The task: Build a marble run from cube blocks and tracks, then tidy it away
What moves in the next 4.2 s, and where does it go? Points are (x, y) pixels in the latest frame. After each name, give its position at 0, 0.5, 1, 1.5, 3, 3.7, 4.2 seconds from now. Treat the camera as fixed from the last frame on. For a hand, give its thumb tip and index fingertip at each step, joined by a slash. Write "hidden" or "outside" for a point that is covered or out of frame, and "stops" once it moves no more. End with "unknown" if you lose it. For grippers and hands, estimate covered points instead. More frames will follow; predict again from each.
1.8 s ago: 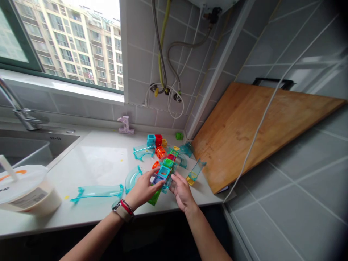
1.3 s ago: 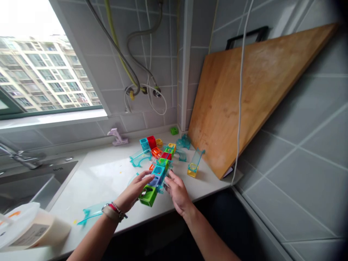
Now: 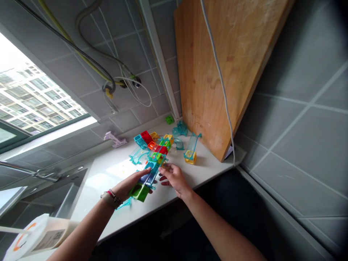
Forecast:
multicoloured cube block tower: (153, 165) (152, 165) (151, 165) (151, 169) (145, 170) stops
yellow cube block: (190, 157) (190, 157) (190, 157) (190, 157) (140, 179) stops
wavy teal track: (193, 145) (193, 145) (193, 145) (193, 145) (140, 166) stops
straight teal track: (155, 175) (156, 174) (155, 172) (155, 176) (150, 183) stops
left hand: (153, 169)/(155, 178) (153, 170)/(153, 178) (153, 174)/(151, 180) (152, 177)/(150, 182) (144, 175)/(149, 179) (140, 173)/(148, 175) (138, 172)/(148, 175)
right hand: (160, 167)/(161, 166) (160, 168)/(161, 170) (169, 165)/(170, 163) (196, 150)/(199, 149) (135, 162)/(144, 168) (155, 154)/(149, 142) (149, 155)/(139, 148)

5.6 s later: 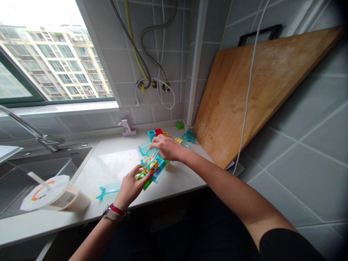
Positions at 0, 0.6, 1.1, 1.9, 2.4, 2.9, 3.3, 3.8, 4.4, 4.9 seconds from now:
wavy teal track: (152, 157) (189, 145) (195, 155) (197, 156) (195, 165) stops
straight teal track: (145, 146) (145, 146) (145, 146) (145, 146) (145, 146) (145, 146) (145, 146) (145, 146) (145, 143) (149, 126)
right hand: (160, 150)/(150, 150) (189, 148)/(191, 143) (197, 160)/(200, 154) (199, 161)/(200, 154) (201, 166)/(198, 159) (193, 145)/(191, 141) (178, 145)/(176, 144) (155, 144)/(153, 143) (156, 141)/(155, 141) (154, 132)/(156, 132)

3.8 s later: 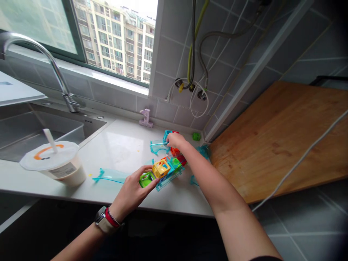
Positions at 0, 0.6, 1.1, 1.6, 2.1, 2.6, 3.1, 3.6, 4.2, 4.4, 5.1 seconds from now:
straight teal track: (158, 144) (159, 140) (172, 126) (193, 185) (166, 197) (151, 190) (154, 185) (157, 184) (162, 183) (164, 183) (165, 184)
right hand: (169, 145)/(167, 143) (171, 142)/(170, 142) (175, 133)/(176, 134) (199, 192)/(198, 180) (164, 200)/(161, 203) (150, 193)/(154, 188) (148, 190)/(152, 182) (149, 189)/(154, 182) (159, 187)/(165, 181) (161, 185)/(169, 180) (160, 185)/(162, 181)

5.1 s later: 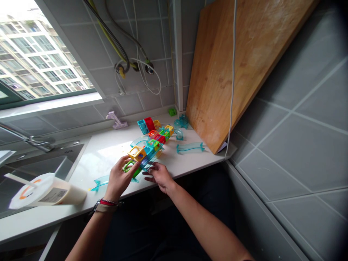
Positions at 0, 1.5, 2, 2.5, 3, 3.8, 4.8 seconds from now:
yellow cube block: (137, 154) (134, 152) (131, 151) stops
straight teal track: (151, 158) (143, 161) (138, 159) (138, 158) (139, 158) (137, 153) hidden
straight teal track: (151, 165) (169, 153) (168, 155) (168, 156) (168, 156) (160, 152) (160, 152)
left hand: (140, 163)/(135, 156) (135, 160)/(131, 154) (131, 159)/(129, 153) (130, 158)/(128, 152) (130, 159)/(125, 151) (132, 162)/(120, 155) (130, 161)/(119, 155)
right hand: (144, 168)/(147, 165) (180, 156)/(175, 153) (181, 155)/(178, 152) (182, 153)/(180, 152) (182, 153)/(180, 152) (150, 151)/(149, 155) unknown

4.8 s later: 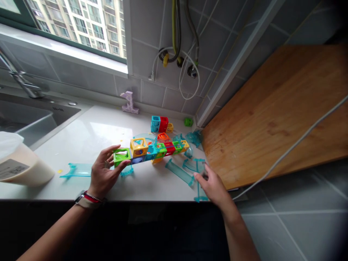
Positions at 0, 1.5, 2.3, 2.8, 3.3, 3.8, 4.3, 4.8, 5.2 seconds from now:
short curved teal track: (188, 153) (192, 144) (155, 164) (166, 164) (167, 175) (151, 173) (150, 161) stops

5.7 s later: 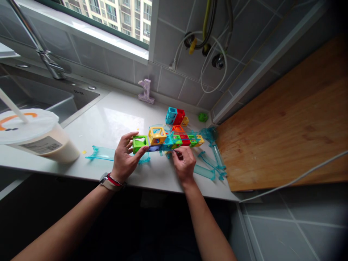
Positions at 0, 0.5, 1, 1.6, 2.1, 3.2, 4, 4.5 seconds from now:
left hand: (149, 148)/(139, 133) (148, 147)/(139, 133) (149, 146)/(137, 130) (151, 146)/(138, 129) (151, 145)/(139, 128) (146, 142)/(138, 128) stops
right hand: (175, 152)/(174, 152) (173, 151)/(172, 151) (173, 151)/(172, 151) (205, 147)/(204, 146) (201, 143)/(205, 137) (199, 143)/(203, 137) (195, 157)/(195, 150) (187, 159)/(184, 155)

